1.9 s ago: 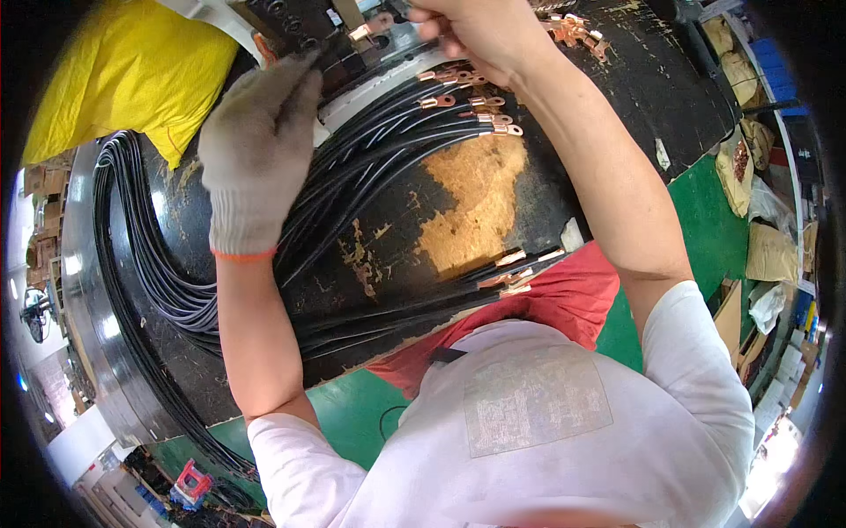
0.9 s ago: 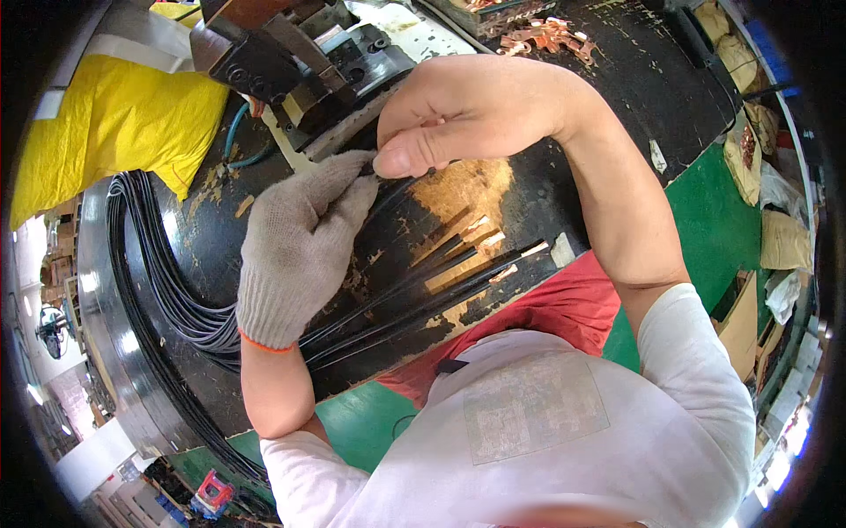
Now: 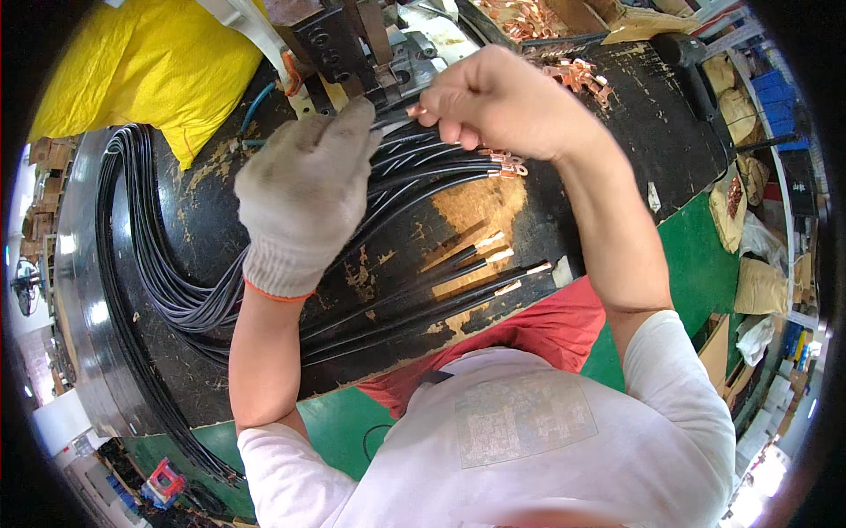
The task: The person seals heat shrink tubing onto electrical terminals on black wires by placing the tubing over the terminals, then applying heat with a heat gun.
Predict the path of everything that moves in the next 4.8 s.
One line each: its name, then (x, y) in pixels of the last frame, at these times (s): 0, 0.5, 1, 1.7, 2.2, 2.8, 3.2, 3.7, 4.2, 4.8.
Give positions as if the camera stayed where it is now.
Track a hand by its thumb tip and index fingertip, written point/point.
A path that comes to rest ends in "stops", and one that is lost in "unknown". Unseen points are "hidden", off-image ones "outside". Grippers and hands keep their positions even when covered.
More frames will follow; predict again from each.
black cable: (387, 119) (389, 109) (386, 113) (376, 97) (380, 84) (372, 80) (345, 68) (347, 69) (351, 64) hidden
black cable: (430, 273) (430, 273) (430, 273) (430, 273) (430, 273) (430, 273) (430, 273) (430, 273) (430, 273) (440, 214)
copper ring terminal: hidden hidden hidden (594, 90) (503, 66) (411, 64) hidden hidden hidden hidden
small copper sleeve: (415, 111) (424, 98) (415, 92) (403, 84) (409, 72) (398, 67) hidden hidden hidden hidden
left hand: (370, 137)/(366, 110) (370, 131)/(364, 96) (368, 134)/(365, 110) (359, 119)/(357, 93) (359, 104)/(362, 80) (356, 98)/(359, 70) (348, 93)/(338, 90) (339, 90)/(321, 97) (340, 89)/(324, 92) (419, 232)/(412, 218)
right hand: (423, 111)/(429, 122) (436, 58)/(409, 105) (409, 86)/(431, 110) (594, 100)/(600, 97) (517, 71)/(512, 72) (422, 55)/(418, 67) (405, 36)/(401, 50) (402, 33)/(398, 48) (403, 30)/(405, 50) (441, 131)/(438, 144)

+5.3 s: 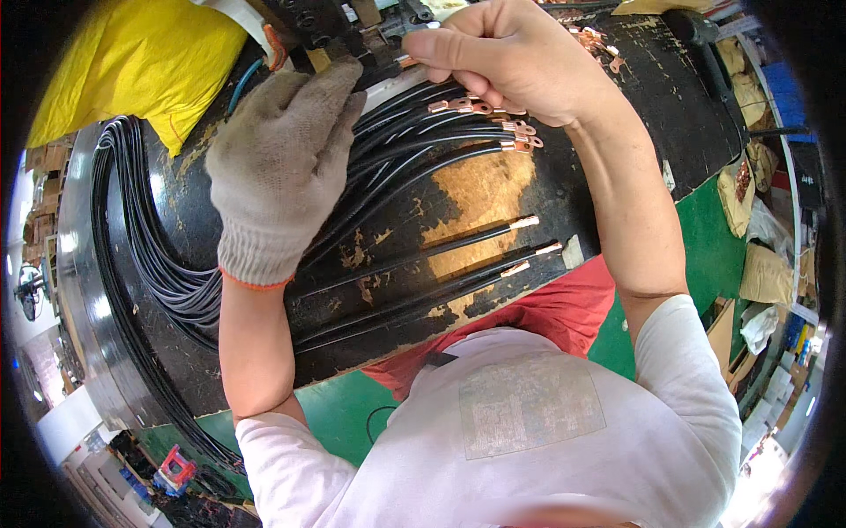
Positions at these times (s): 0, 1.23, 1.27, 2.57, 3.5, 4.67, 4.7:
black cable: (377, 75) (373, 85) (370, 87) (355, 50) (330, 47) hidden hidden
small copper sleeve: (408, 61) hidden hidden (385, 34) hidden hidden hidden
left hand: (355, 104)/(352, 71) (356, 108)/(359, 76) (354, 110)/(357, 77) (333, 77)/(333, 49) (322, 62)/(308, 64) (461, 250)/(449, 221) (460, 249)/(448, 227)
right hand: (411, 44)/(439, 82) (388, 55)/(429, 93) (383, 59)/(423, 95) (412, 14)/(413, 29) outside/(393, 12) outside outside

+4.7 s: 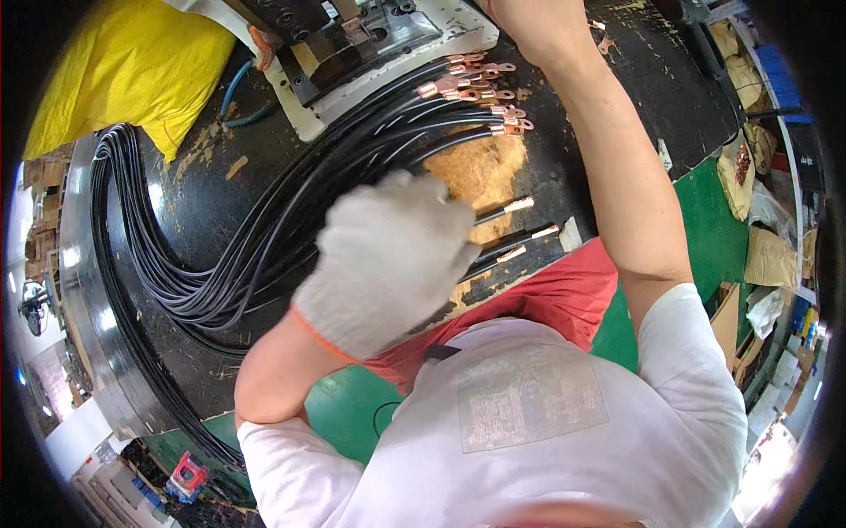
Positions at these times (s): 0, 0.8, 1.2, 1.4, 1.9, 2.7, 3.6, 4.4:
black cable: (486, 215) (373, 67) (373, 69) (376, 69) (360, 63) (365, 69) (346, 51) (331, 41)
copper ring terminal: hidden hidden hidden hidden hidden (630, 30) (608, 48) (347, 27)
small copper sleeve: hidden hidden hidden hidden (390, 50) (395, 54) (377, 37) (358, 22)
left hand: (453, 233)/(440, 212) (354, 93)/(348, 63) (352, 93)/(350, 62) (364, 90)/(351, 80) (344, 89)/(335, 54) (349, 93)/(346, 71) (324, 79)/(326, 51) (311, 68)/(314, 48)
right hand: outside (399, 41)/(410, 72) (411, 40)/(415, 79) (398, 70)/(403, 78) (400, 13)/(387, 64) (380, 92)/(391, 52) (601, 48)/(611, 49) (393, 5)/(391, 18)

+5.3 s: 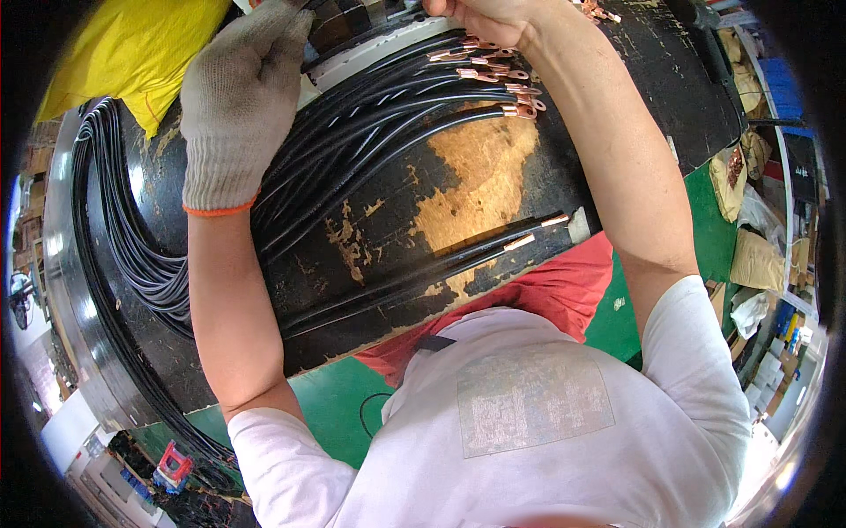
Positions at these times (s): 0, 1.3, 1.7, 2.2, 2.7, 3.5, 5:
black cable: (456, 252) (507, 228) (418, 104) (376, 23) (360, 31) (359, 31) (352, 20)
small copper sleeve: hidden hidden hidden outside (398, 32) hidden (387, 6)
left hand: (303, 24)/(294, 29) (469, 264)/(453, 243) (400, 131)/(395, 101) (344, 49)/(335, 23) (338, 54)/(332, 18) (339, 59)/(343, 22) (325, 45)/(317, 21)
right hand: outside outside (469, 41)/(454, 68) outside/(439, 31) (404, 10)/(416, 43) outside/(428, 43) (623, 54)/(623, 44)

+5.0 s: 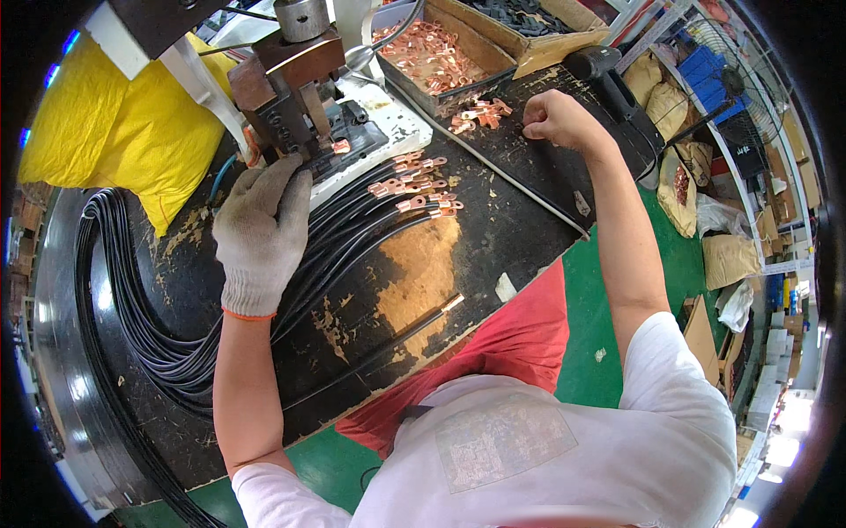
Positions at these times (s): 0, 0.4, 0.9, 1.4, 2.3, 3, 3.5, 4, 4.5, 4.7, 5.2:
black cable: (317, 160) (318, 155) (308, 149) (304, 143) (296, 140) hidden hidden hidden hidden hidden hidden
black cable: (390, 343) (390, 343) (390, 343) (390, 343) (390, 343) (390, 343) (344, 204) (331, 166) (329, 161) (330, 164) (324, 180)
copper ring terminal: hidden (469, 99) (344, 134) hidden hidden hidden hidden hidden hidden hidden hidden
left hand: (301, 180)/(294, 160) (300, 176)/(295, 158) (289, 172)/(284, 150) (288, 167)/(280, 151) (284, 162)/(274, 151) (393, 325)/(380, 303) (332, 224)/(335, 203) (311, 190)/(309, 165) (311, 184)/(305, 164) (310, 185)/(303, 162) (318, 198)/(315, 175)
right hand: (530, 134)/(530, 124) (477, 101)/(476, 106) (360, 119)/(356, 128) (348, 110)/(343, 121) (339, 104)/(338, 116) (397, 63)/(400, 85) (360, 181)/(373, 200) (362, 140)/(369, 167) (370, 117)/(359, 159) (369, 105)/(346, 159) (329, 158)/(366, 186)

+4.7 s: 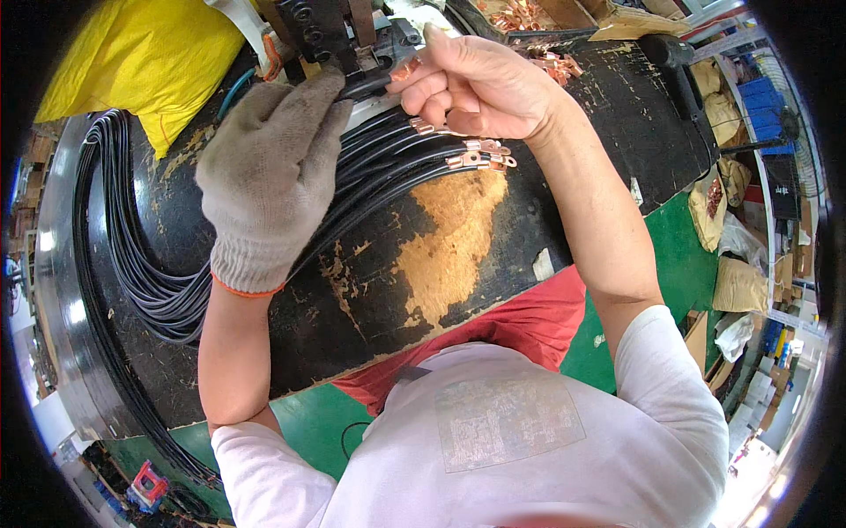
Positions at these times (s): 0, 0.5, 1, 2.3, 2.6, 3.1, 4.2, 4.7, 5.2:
black cable: (366, 86) (356, 103) (358, 89) (343, 63) hidden hidden (339, 65) (400, 116) hidden
copper ring terminal: hidden hidden (546, 66) (389, 48) hidden hidden (387, 44) (425, 114) hidden
small copper sleeve: (404, 70) (398, 73) (391, 77) (372, 51) hidden hidden (367, 49) (412, 115) hidden
left hand: (337, 108)/(332, 79) (344, 125)/(345, 97) (335, 111)/(330, 89) (316, 92)/(316, 68) (312, 83)/(307, 68) (307, 82)/(302, 69) (314, 90)/(310, 69) (410, 132)/(412, 99) (341, 263)/(309, 220)
right hand: (426, 25)/(386, 84) (366, 78)/(407, 119) (544, 81)/(557, 77) (398, 31)/(396, 43) (396, 24)/(395, 37) (386, 18)/(389, 32) (405, 19)/(404, 49) (424, 89)/(449, 127) outside/(504, 63)

